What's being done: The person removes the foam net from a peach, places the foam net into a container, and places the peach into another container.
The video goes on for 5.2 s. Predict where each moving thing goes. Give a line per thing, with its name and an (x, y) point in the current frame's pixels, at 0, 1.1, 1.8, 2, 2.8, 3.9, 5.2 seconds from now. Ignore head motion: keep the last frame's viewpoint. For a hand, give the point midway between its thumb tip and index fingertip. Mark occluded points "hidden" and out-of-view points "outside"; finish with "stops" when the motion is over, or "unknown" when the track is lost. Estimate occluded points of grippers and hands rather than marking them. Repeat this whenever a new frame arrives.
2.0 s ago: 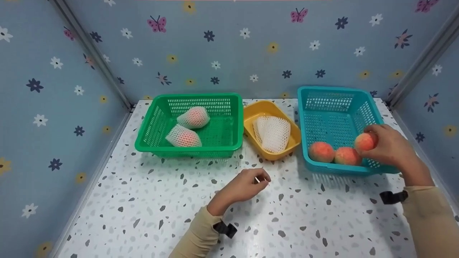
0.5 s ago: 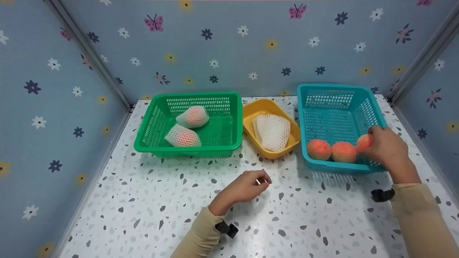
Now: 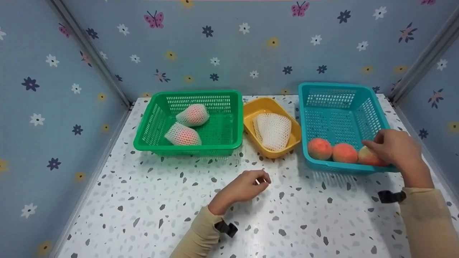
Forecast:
white foam net: (183, 135) (183, 135) (183, 135) (183, 135) (183, 135) (183, 135) (194, 133)
left hand: (264, 180) (263, 179) (257, 176) (254, 172) (214, 138) (172, 117) (190, 128)
right hand: (361, 143) (360, 136) (320, 140) (307, 143) (281, 166) (285, 173) (290, 175)

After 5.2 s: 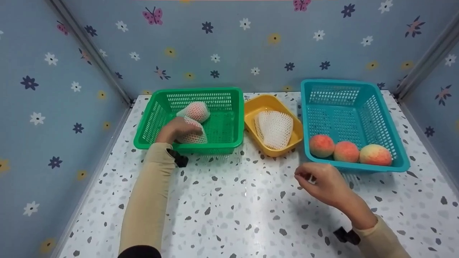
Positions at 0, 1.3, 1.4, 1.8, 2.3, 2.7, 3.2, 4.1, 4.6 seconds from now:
red-orange peach: (194, 132) (220, 142) (226, 146) (251, 155) (268, 162) (273, 163) (272, 167) (274, 172) (274, 172)
white foam net: (194, 132) (221, 142) (228, 147) (252, 157) (269, 162) (273, 163) (272, 168) (275, 170) (275, 170)
left hand: (190, 126) (220, 139) (225, 143) (250, 153) (266, 158) (270, 160) (269, 163) (276, 156) (276, 157)

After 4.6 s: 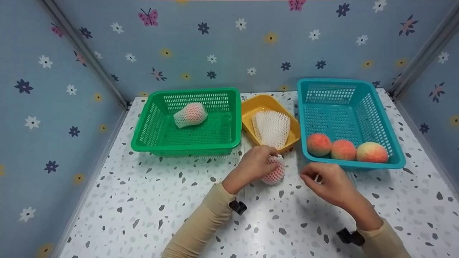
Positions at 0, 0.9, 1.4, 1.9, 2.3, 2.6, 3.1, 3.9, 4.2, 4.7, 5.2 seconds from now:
white foam net: (273, 169) (269, 169) (269, 169) (266, 169) (266, 171) (269, 169) (273, 168) (276, 161) (278, 154) (276, 141) (265, 120)
left hand: (274, 157) (238, 168) (230, 180) (233, 184) (236, 183) (237, 180) (250, 165) (252, 155) (249, 157) (244, 164) (243, 175)
right hand: (297, 174) (289, 166) (275, 158) (258, 155) (254, 153) (259, 155) (270, 154) (277, 143) (277, 139) (277, 130) (267, 109)

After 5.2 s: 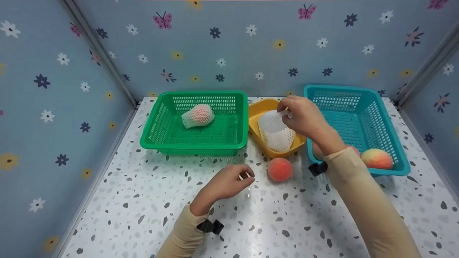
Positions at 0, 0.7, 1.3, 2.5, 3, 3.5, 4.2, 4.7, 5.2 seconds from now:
white foam net: (273, 122) (261, 111) (265, 128) (268, 131) (275, 131) stops
left hand: (249, 175) (247, 180) (247, 180) (251, 183) (251, 182) (252, 175) (267, 166) (270, 169) (263, 167)
right hand: (275, 112) (264, 103) (263, 122) (261, 137) (262, 132) (274, 139) (276, 167) (268, 167) (274, 167)

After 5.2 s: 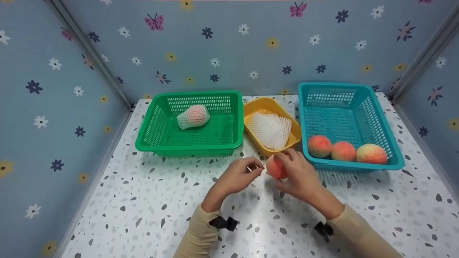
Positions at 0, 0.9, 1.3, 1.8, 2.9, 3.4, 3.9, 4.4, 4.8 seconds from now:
red-orange peach: (277, 166) (340, 123) (348, 122) (354, 130) (355, 139) stops
left hand: (258, 166) (254, 173) (246, 179) (244, 183) (249, 184) (248, 183) (249, 183) (234, 164) (211, 130)
right hand: (269, 165) (334, 120) (340, 119) (344, 126) (344, 134) (345, 121) (327, 127) (294, 174) (288, 187)

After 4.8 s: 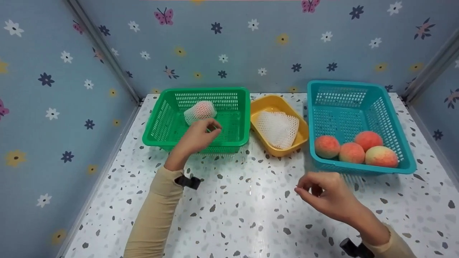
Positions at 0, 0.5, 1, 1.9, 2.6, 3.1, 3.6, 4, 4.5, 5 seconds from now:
peach in white foam net: (202, 112) (202, 112) (204, 111) (203, 111) (200, 103) (219, 123) (256, 150) (270, 163) hidden hidden
left hand: (217, 127) (196, 102) (196, 104) (200, 104) (197, 100) (216, 121) (247, 149) (264, 159) (275, 164) (276, 164)
right hand: (293, 187) (294, 191) (298, 192) (303, 190) (298, 193) (299, 196) (299, 195) (300, 195) stops

